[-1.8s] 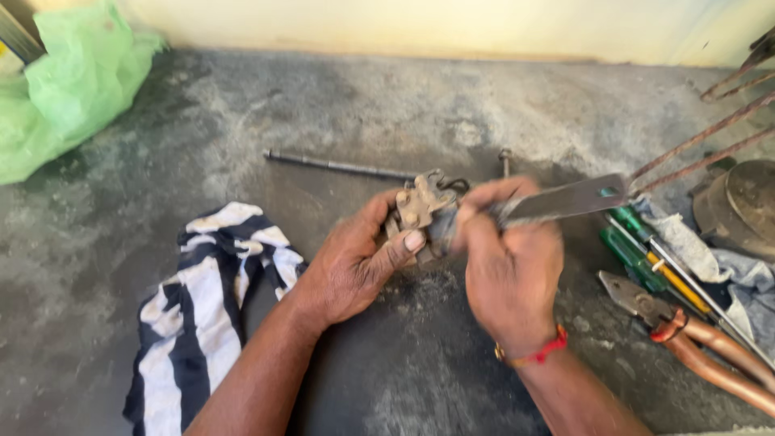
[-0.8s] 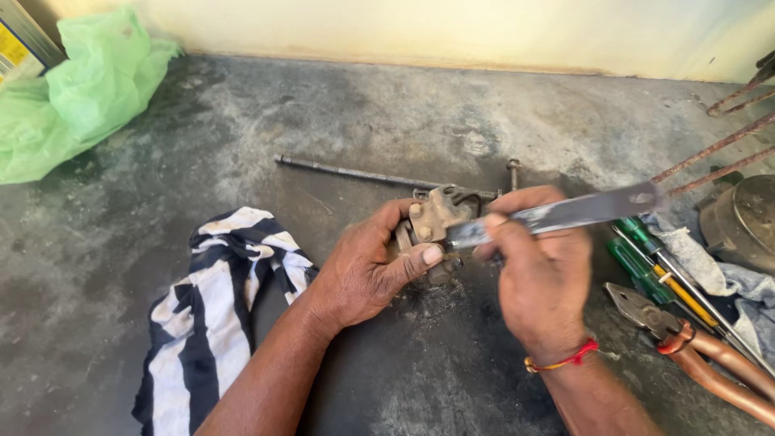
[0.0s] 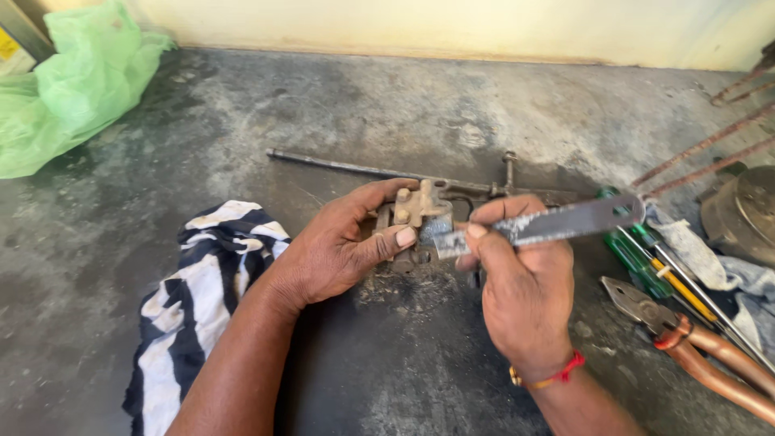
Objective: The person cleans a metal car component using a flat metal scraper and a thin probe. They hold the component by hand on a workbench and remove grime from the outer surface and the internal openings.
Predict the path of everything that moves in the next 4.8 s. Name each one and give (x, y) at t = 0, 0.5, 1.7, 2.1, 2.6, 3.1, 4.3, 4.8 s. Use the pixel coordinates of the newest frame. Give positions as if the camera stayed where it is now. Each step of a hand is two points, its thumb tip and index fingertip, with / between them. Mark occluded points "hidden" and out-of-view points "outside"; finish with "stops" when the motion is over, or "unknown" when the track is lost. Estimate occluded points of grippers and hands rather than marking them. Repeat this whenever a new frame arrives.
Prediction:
grimy metal car component with wire: (420, 220) (398, 235) (383, 257) (385, 264) (390, 264) (388, 265) (393, 263) (393, 260)
flat metal scraper blade: (539, 226) (503, 268) (502, 289) (482, 266) (501, 285) (491, 278) (486, 291) (499, 270)
left hand: (415, 235)/(414, 188) (401, 221)/(404, 176) (394, 203)/(392, 217) (400, 208)/(397, 221) (406, 211)/(398, 225) (405, 209)/(400, 218) (408, 201)/(394, 227) (405, 203)/(386, 224)
right hand: (478, 231)/(474, 222) (434, 269)/(442, 250) (418, 271)/(417, 253) (409, 311)/(402, 293) (423, 283)/(417, 268) (433, 277)/(437, 256) (420, 276)/(433, 270) (438, 272)/(451, 266)

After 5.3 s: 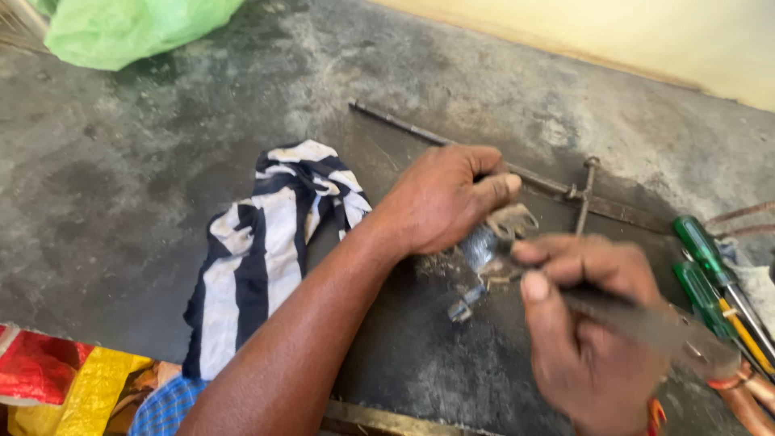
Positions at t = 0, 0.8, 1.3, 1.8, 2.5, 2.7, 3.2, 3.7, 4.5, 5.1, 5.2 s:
flat metal scraper blade: (618, 315) (646, 311) (632, 291) (628, 301) (664, 292) (665, 290) (652, 294) (655, 310) (647, 307) (643, 290) (643, 275)
left hand: (517, 179)/(493, 203) (521, 173)/(501, 191) (523, 176)/(497, 202) (522, 182)/(490, 200) (525, 181)/(504, 197) (526, 185)/(496, 203) (530, 187)/(509, 203) (524, 185)/(500, 202) (523, 178)/(502, 198) (519, 185)/(497, 203) (515, 182)/(493, 204)
right hand: (534, 274)/(555, 269) (566, 260)/(584, 261) (558, 262)/(578, 259) (544, 271)/(565, 264) (593, 267)/(612, 266) (594, 266)/(610, 264) (579, 268)/(593, 270) (565, 276)/(583, 275) (560, 269)/(583, 274) (569, 264)/(599, 254) (633, 258)/(643, 253)

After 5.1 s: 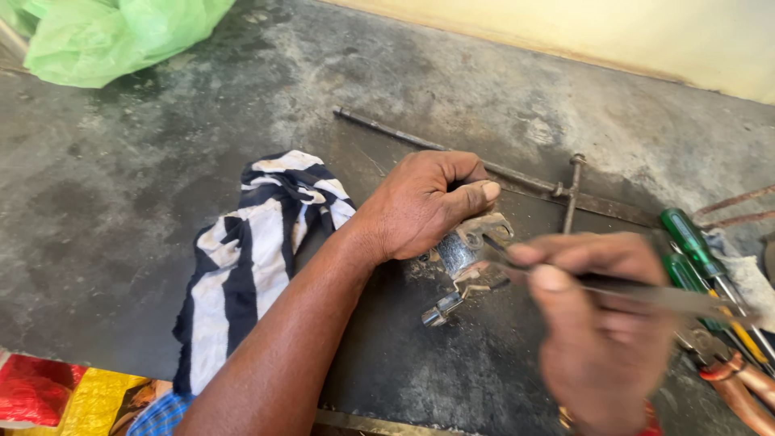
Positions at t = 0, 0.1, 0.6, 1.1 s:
grimy metal car component with wire: (464, 246) (459, 246) (449, 254) (454, 250)
flat metal scraper blade: (618, 288) (616, 273) (570, 259) hidden
left hand: (497, 189)/(479, 207) (493, 186)/(475, 209) (488, 208)/(475, 217) (492, 200)/(478, 210)
right hand: (546, 265)/(573, 255) (606, 257)/(615, 251) (565, 235)/(550, 214) (499, 257)/(495, 237)

